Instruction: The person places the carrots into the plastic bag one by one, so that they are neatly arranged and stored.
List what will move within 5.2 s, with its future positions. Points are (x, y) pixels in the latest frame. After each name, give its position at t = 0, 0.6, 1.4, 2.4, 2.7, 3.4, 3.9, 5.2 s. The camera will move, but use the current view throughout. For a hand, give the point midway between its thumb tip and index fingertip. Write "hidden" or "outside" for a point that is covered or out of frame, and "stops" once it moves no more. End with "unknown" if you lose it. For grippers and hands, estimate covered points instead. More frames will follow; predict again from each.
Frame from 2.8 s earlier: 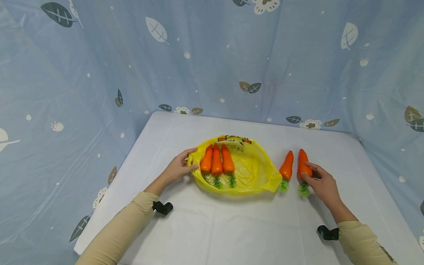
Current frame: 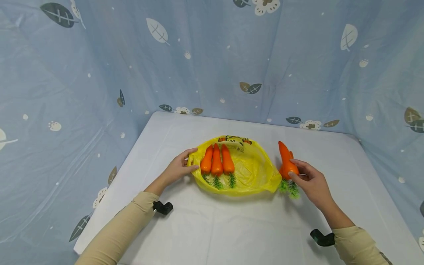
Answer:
orange toy carrot with green leaves: (288, 163) (283, 162) (277, 163) (263, 166) (261, 166) (253, 165) (248, 162) (241, 158)
right hand: (290, 168) (287, 169) (282, 170) (269, 173) (266, 172) (255, 168) (249, 164) (239, 160)

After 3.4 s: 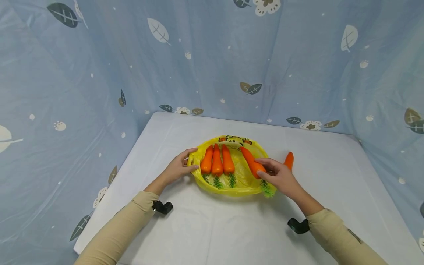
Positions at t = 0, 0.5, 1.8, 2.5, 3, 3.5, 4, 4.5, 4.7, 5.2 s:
orange toy carrot with green leaves: (254, 165) (248, 162) (241, 158) (237, 163) stops
right hand: (256, 168) (250, 164) (239, 160) (236, 167) (235, 169) (236, 167) (238, 167) (244, 166) (245, 166) (252, 165)

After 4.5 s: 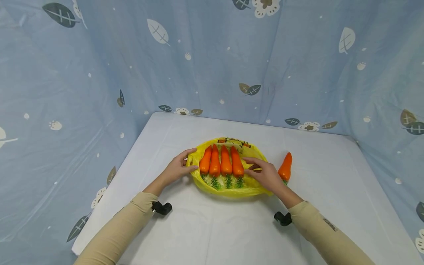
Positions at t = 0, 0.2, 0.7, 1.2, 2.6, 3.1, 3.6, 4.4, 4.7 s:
orange toy carrot with green leaves: (286, 169) (286, 169) (286, 169) (286, 169) (286, 169) (286, 169) (285, 169) (292, 169) (303, 171)
right hand: (243, 166) (244, 166) (251, 165) (257, 164) (274, 163) (281, 165) (288, 168) (292, 172) (303, 175)

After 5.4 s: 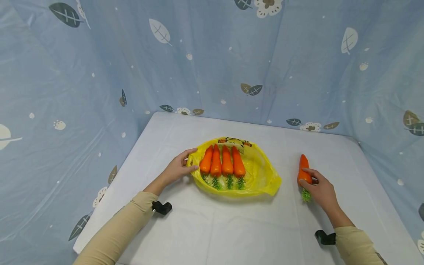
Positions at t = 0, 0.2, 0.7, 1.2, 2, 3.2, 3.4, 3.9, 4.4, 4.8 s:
orange toy carrot with green leaves: (304, 172) (304, 171) (303, 171) (301, 170) (299, 169) (291, 167) (290, 167) (288, 166) (285, 164) (281, 164)
right hand: (303, 176) (303, 176) (302, 176) (301, 174) (299, 174) (293, 173) (292, 174) (290, 174) (287, 173) (284, 173)

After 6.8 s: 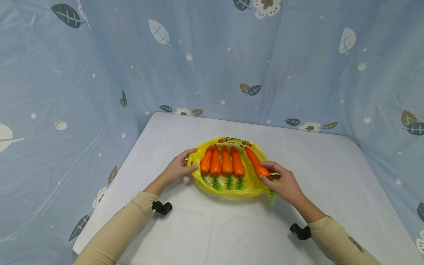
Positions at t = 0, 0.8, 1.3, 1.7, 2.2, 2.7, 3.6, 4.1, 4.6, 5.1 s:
orange toy carrot with green leaves: (258, 166) (252, 164) (250, 161) (246, 159) (244, 158) (246, 160) (248, 164) stops
right hand: (258, 172) (251, 168) (248, 164) (244, 163) (242, 161) (244, 164) (246, 169) (246, 170) (250, 170) (255, 170)

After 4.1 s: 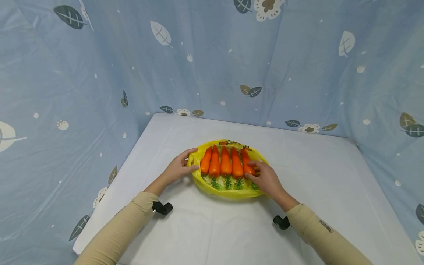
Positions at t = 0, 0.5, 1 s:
right hand: (246, 171) (250, 171) (255, 171)

